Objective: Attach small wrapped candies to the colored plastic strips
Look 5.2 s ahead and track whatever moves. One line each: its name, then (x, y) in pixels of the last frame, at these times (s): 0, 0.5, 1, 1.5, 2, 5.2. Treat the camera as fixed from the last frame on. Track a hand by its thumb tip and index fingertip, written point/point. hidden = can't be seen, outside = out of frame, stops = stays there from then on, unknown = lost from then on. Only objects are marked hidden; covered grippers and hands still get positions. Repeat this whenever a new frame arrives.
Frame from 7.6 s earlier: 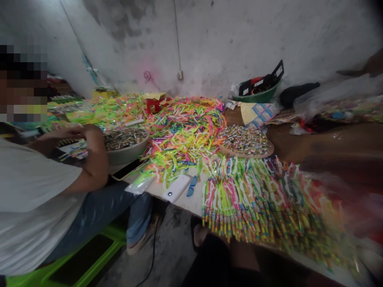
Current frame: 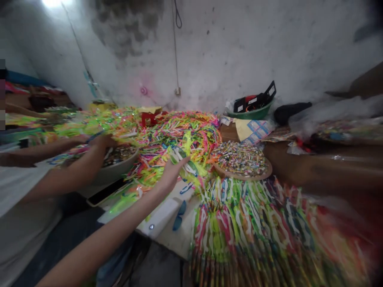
bunch of neon plastic strips: (184, 163) outside outside outside outside hidden
left hand: (189, 157)/(187, 155) outside outside outside outside unknown

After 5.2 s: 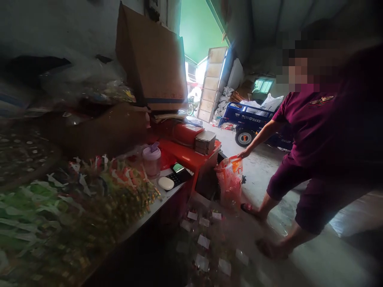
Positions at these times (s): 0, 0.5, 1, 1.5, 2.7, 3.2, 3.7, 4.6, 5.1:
handful of small wrapped candies: hidden hidden outside outside hidden (102, 259) outside outside hidden
neon green plastic strip: hidden hidden hidden outside outside (37, 286) (14, 264) hidden hidden

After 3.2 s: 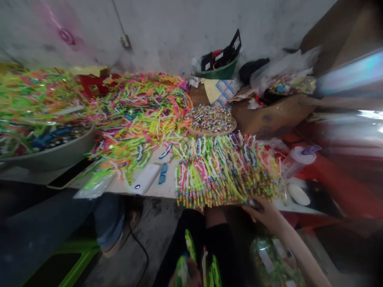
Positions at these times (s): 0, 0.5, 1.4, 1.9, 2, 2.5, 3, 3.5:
bunch of neon plastic strips: (197, 267) (199, 274) outside (207, 284) (204, 286) (201, 266) (203, 275) (205, 281)
handful of small wrapped candies: (254, 204) (227, 232) (217, 259) hidden hidden hidden (226, 235) (232, 245)
neon green plastic strip: (236, 187) (231, 170) hidden hidden hidden hidden hidden hidden
blue and white plastic strip: hidden hidden (185, 250) (191, 247) (203, 232) (245, 166) hidden hidden
right hand: (244, 206)/(246, 205) (225, 235)/(221, 228) (222, 271)/(213, 259) (221, 268)/(222, 273) (231, 243)/(231, 245) (248, 185)/(248, 187) (229, 241)/(227, 234) (232, 245)/(230, 242)

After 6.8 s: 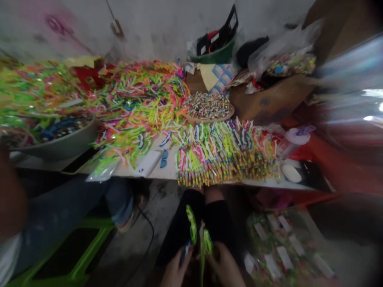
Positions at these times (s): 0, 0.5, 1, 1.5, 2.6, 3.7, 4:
bunch of neon plastic strips: (199, 239) (204, 245) (206, 235) (202, 228) (200, 230) (203, 221) (197, 215)
left hand: (195, 255)/(194, 249) (201, 247)/(200, 244) (209, 243)/(208, 239) (189, 237)/(190, 232) (189, 209)/(194, 210) (193, 209)/(194, 213) (197, 207)/(197, 207)
right hand: (209, 254)/(210, 245) (214, 244)/(217, 249) (207, 234)/(212, 230) (203, 238)/(207, 225) (206, 241)/(209, 223) (209, 212)/(210, 211) (198, 220)/(198, 208)

